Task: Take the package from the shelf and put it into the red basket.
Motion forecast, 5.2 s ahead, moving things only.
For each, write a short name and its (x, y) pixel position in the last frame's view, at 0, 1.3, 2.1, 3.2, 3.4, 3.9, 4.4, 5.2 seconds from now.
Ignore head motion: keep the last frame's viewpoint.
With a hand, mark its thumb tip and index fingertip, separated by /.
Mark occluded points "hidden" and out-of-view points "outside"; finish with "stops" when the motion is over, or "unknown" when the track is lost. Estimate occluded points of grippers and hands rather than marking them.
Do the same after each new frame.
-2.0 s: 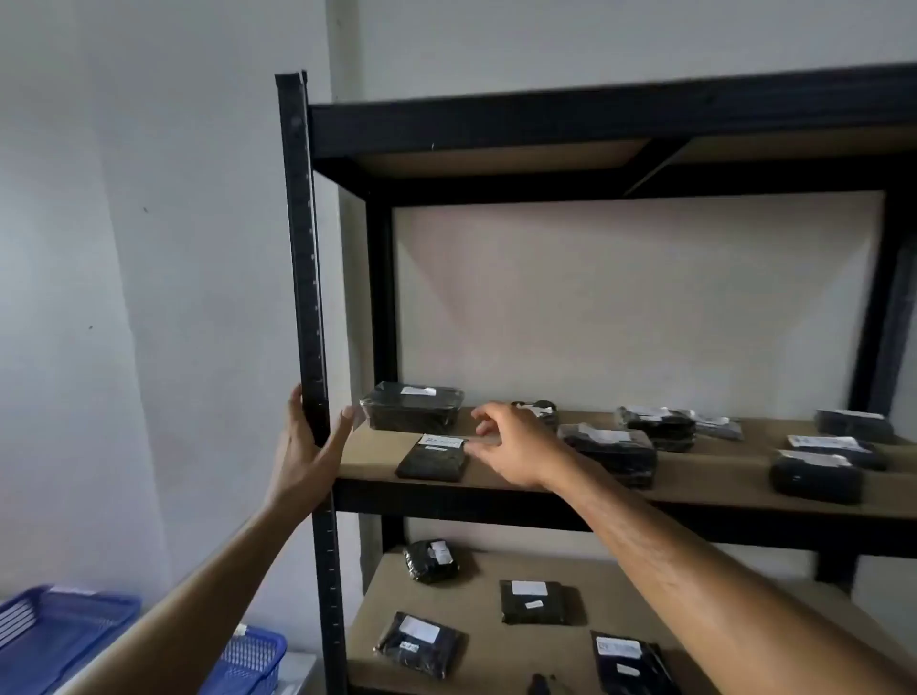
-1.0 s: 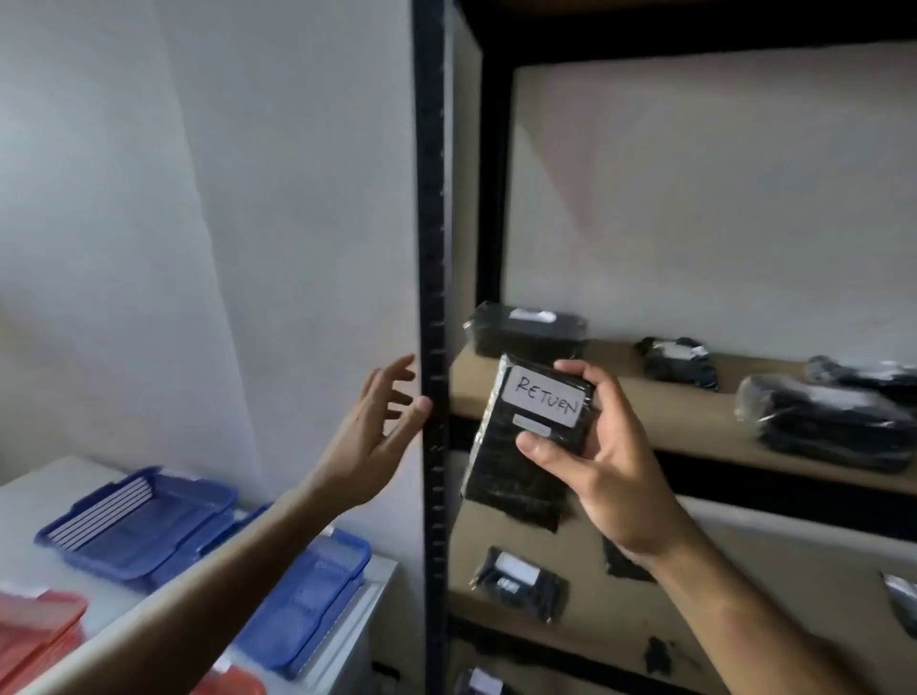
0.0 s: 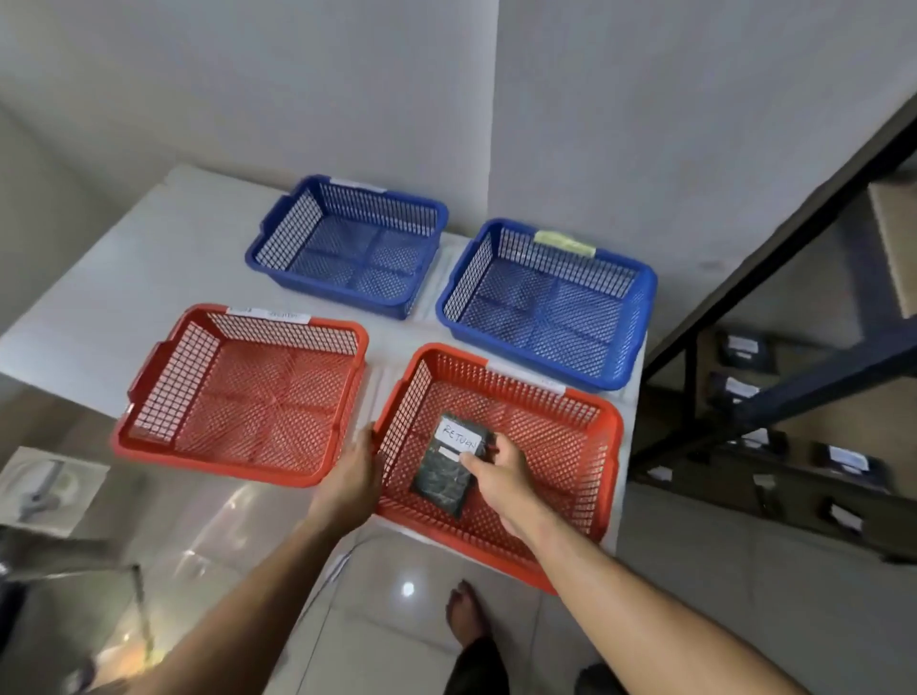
flat black package with RETURN label: (450, 464) (424, 466) stops
crinkled black package with overlapping white labels: outside outside outside outside hidden outside (655, 438) (451, 392)
left hand: (379, 456)/(380, 434) (634, 409)/(623, 347) outside outside outside outside (459, 420)/(465, 411) (394, 426)/(395, 416)
right hand: (461, 457)/(467, 439) (684, 393)/(700, 354) unknown

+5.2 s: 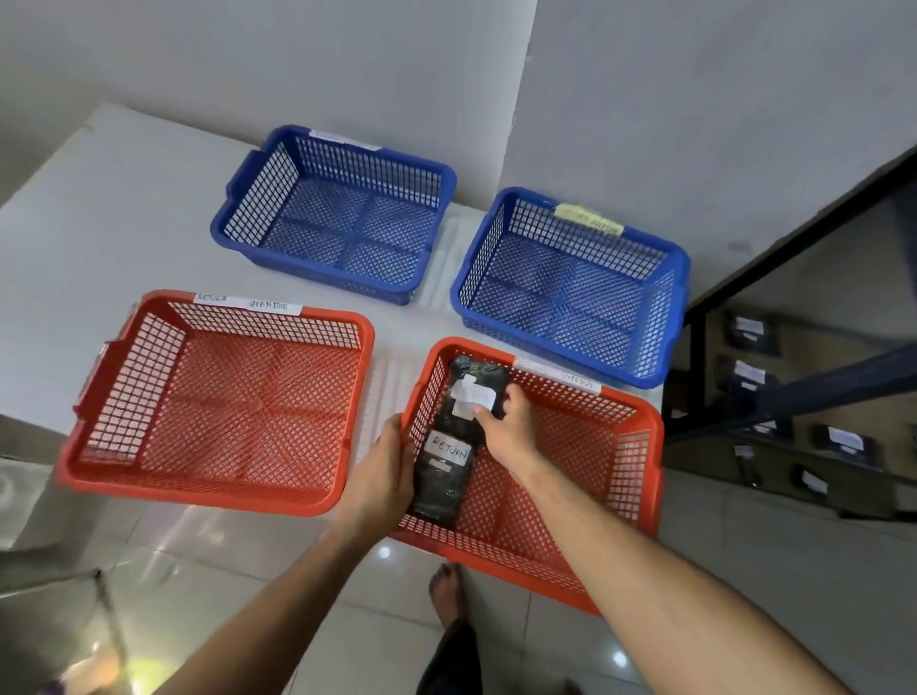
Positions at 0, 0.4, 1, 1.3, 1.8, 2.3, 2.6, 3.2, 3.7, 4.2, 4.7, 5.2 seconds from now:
left hand: (414, 439)/(413, 425) (417, 440)/(412, 426) (418, 441)/(411, 430) (422, 440)/(412, 429) (419, 439)/(410, 431) (420, 440)/(409, 432) (421, 439)/(409, 431) (417, 441)/(408, 436) (480, 457)/(458, 392) outside unknown
right hand: (477, 406)/(488, 391) (465, 405)/(501, 363) (461, 410)/(484, 378) (462, 413)/(488, 374) (477, 443)/(473, 408) (450, 436)/(464, 395) (451, 434)/(462, 394) (480, 429)/(452, 383) (581, 429)/(574, 391) outside unknown

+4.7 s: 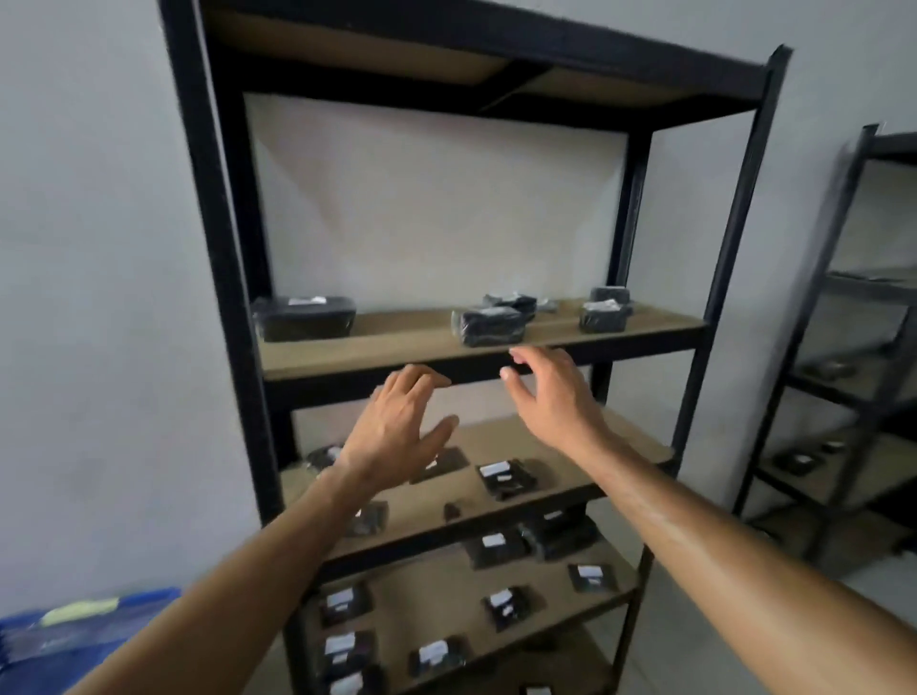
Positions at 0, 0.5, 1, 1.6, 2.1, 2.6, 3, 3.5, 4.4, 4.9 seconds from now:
thick black package in shiny wrap: (489, 325) (489, 325) (492, 322) (382, 534) outside outside outside outside stops
left hand: (455, 420)/(445, 382) (449, 368)/(423, 361) (438, 379)/(425, 359) (292, 619)/(299, 571) outside outside outside outside (459, 469)/(457, 427) (508, 349)/(479, 340)
right hand: (506, 371)/(513, 354) (483, 300)/(507, 312) (498, 314)/(510, 298) (401, 514)/(406, 496) outside outside outside outside (505, 440)/(525, 407) (547, 294)/(553, 290)

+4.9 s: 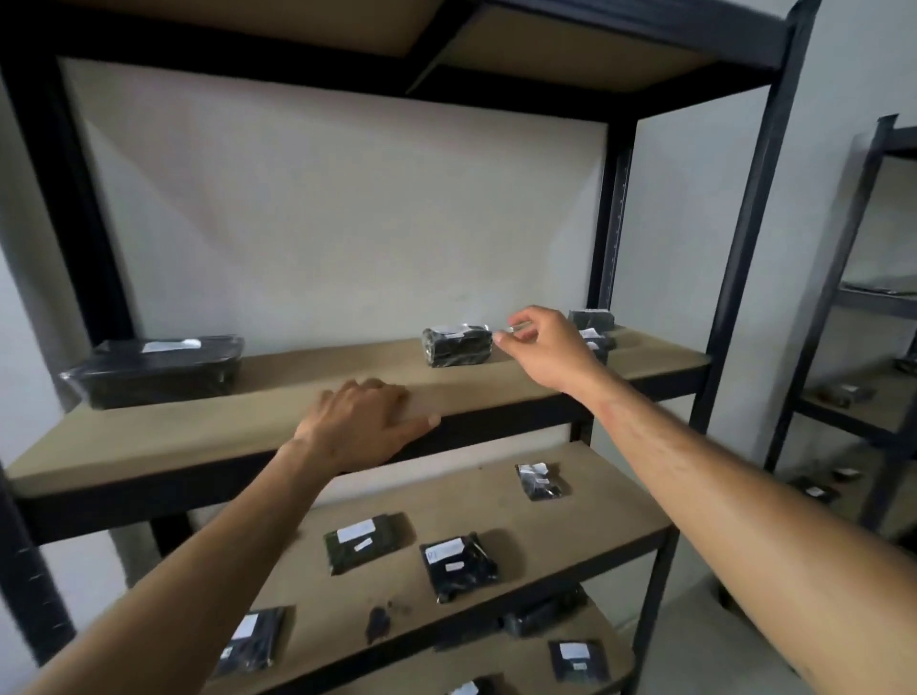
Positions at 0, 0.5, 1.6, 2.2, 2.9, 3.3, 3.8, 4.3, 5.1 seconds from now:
small black brick package with white label: (457, 344) (455, 348) (319, 444) outside outside outside outside stops
left hand: (436, 416)/(406, 395) (441, 418)/(403, 386) (231, 565)/(216, 498) outside unknown
right hand: (495, 334)/(506, 326) (459, 327)/(469, 334) (341, 419)/(342, 418) outside outside outside outside outside (513, 460)/(537, 422)

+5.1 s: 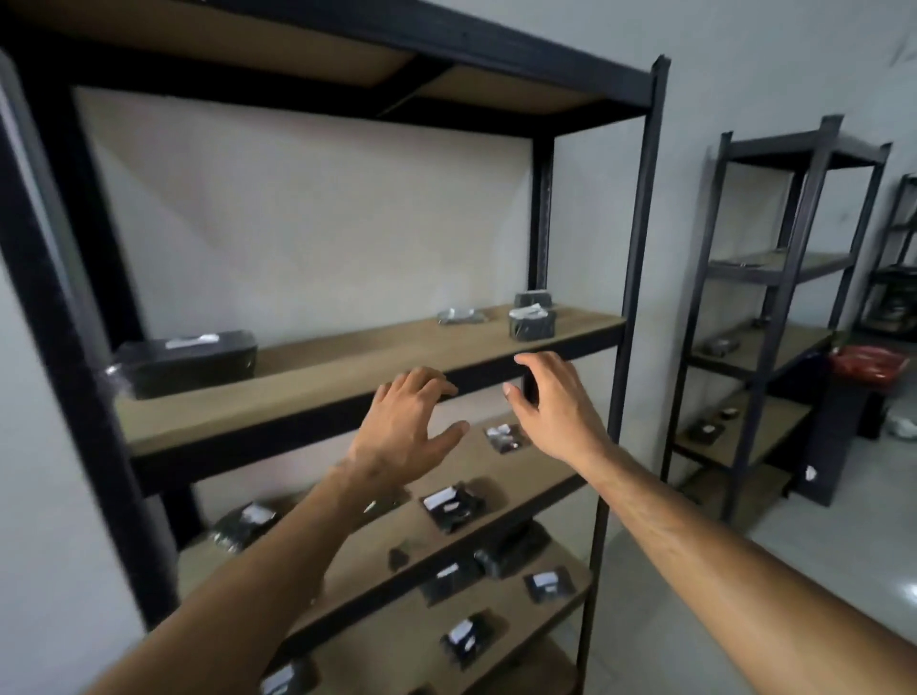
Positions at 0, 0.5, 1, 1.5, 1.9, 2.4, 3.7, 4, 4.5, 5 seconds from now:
dark gray package with white label: (532, 324) (532, 324) (523, 335) (530, 327) (539, 321) (461, 396) outside outside outside outside
left hand: (466, 422)/(454, 387) (505, 368)/(475, 354) (511, 362)/(474, 351) (513, 361)/(474, 351) (510, 364)/(473, 353) (439, 476)/(421, 447) outside outside outside outside
right hand: (507, 389)/(518, 363) (552, 313)/(555, 307) (529, 317)/(531, 323) (536, 323)/(536, 312) (545, 320)/(544, 308) (478, 388)/(471, 361) outside outside outside outside

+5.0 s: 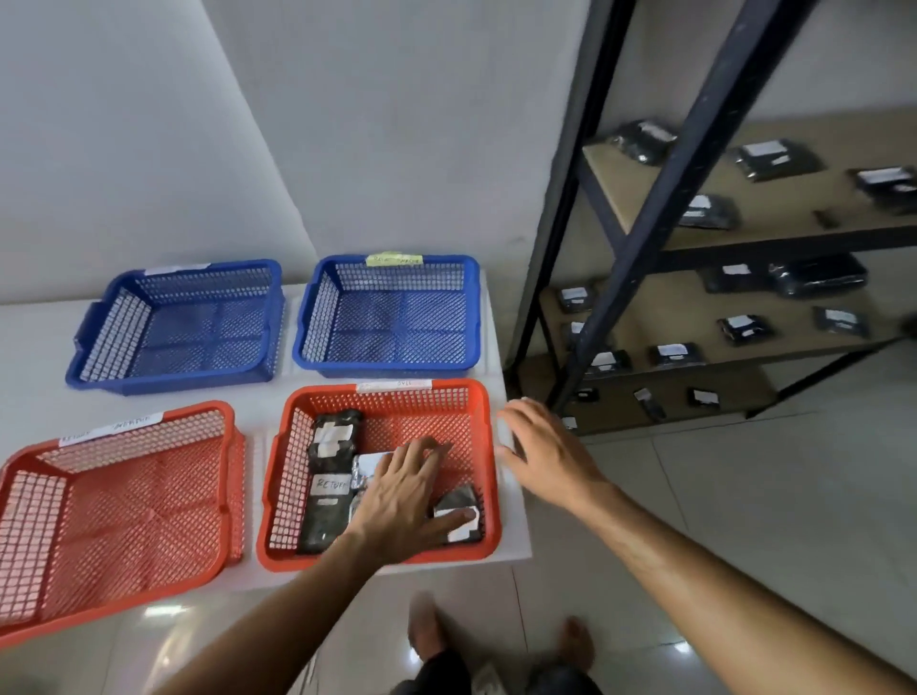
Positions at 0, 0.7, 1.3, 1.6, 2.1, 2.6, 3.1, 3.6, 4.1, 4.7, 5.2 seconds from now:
thin gray plastic-wrapped RETURN package: outside outside outside outside outside outside outside (624, 349) (422, 416) (389, 439) (389, 436)
left hand: (477, 507)/(449, 443) outside outside outside outside outside outside (521, 401)/(505, 391) (406, 509)/(379, 492) (378, 524)/(342, 490) (377, 518)/(350, 496)
right hand: (498, 446)/(499, 413) outside outside outside outside outside outside (650, 342)/(652, 313) (439, 408)/(435, 393) (398, 436)/(417, 419) (412, 427)/(421, 420)

